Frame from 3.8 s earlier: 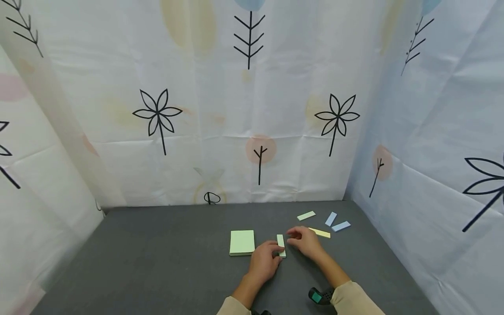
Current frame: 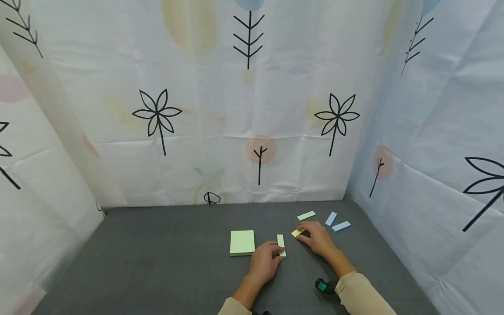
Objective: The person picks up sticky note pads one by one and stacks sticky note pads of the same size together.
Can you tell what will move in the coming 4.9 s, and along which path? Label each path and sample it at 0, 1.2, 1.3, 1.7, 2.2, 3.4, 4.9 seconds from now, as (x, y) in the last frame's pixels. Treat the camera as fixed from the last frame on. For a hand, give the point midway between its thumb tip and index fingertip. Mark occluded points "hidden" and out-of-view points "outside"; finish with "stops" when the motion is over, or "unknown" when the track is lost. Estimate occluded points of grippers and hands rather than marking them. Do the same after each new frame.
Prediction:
narrow yellow sticky note pad: (299, 230) (292, 235) (293, 235) (292, 235) (292, 235) (293, 235) (289, 235)

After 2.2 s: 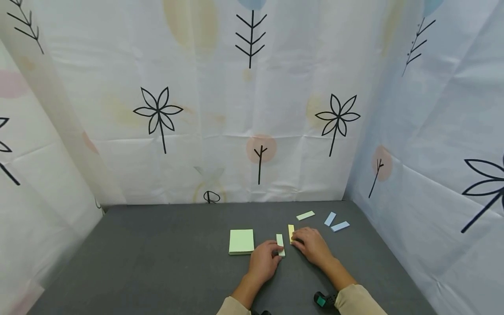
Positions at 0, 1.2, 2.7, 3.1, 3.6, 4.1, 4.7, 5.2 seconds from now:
narrow yellow sticky note pad: (291, 234) (292, 234) (288, 235) (284, 237) (281, 240) stops
right hand: (291, 242) (291, 229) (290, 227) (285, 230) (280, 233) (278, 236) (279, 237) (283, 230)

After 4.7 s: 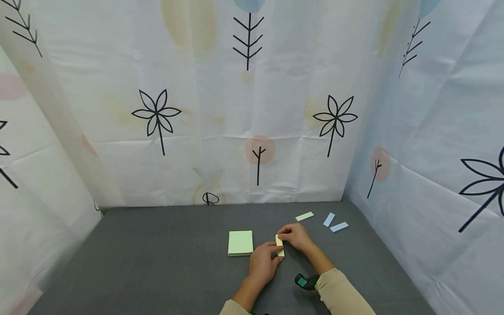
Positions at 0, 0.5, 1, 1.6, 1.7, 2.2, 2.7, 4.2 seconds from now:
narrow green sticky note pad: (304, 216) (304, 216) (304, 216) (304, 217) (302, 218) (300, 223) stops
right hand: (278, 238) (282, 230) (296, 224) (297, 224) (296, 224) (295, 230) (296, 231) (300, 224)

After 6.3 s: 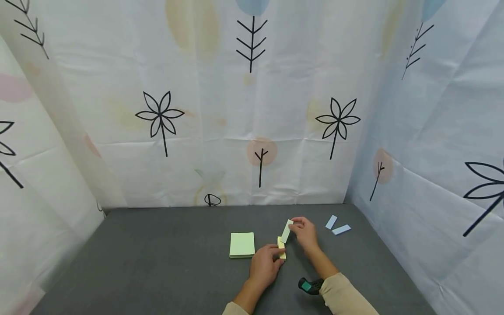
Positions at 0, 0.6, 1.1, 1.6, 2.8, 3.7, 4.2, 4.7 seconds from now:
narrow green sticky note pad: (287, 231) (283, 236) (281, 242) (281, 245) stops
right hand: (289, 225) (284, 229) (281, 233) (280, 236) (280, 238) (298, 236) (325, 238) (335, 235)

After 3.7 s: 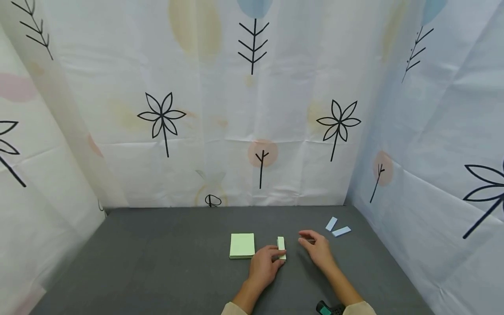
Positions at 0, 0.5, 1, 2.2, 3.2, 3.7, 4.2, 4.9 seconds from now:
narrow blue sticky note pad: (341, 231) (341, 231) (341, 231) (327, 235) (326, 236) (325, 236) (313, 235) (290, 231)
right hand: (298, 237) (325, 239) (335, 236) (325, 240) (330, 234) (330, 235) (317, 232) (292, 228)

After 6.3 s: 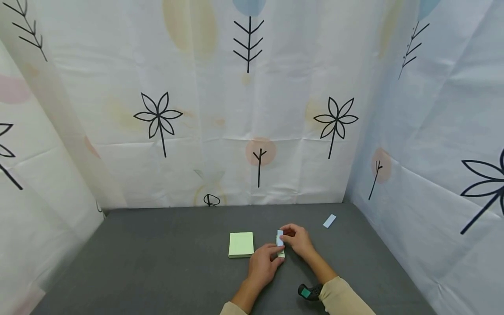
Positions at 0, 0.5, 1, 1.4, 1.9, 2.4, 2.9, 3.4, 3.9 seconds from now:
right hand: (280, 235) (279, 238) (278, 238) (286, 230) (313, 224) (324, 227) stops

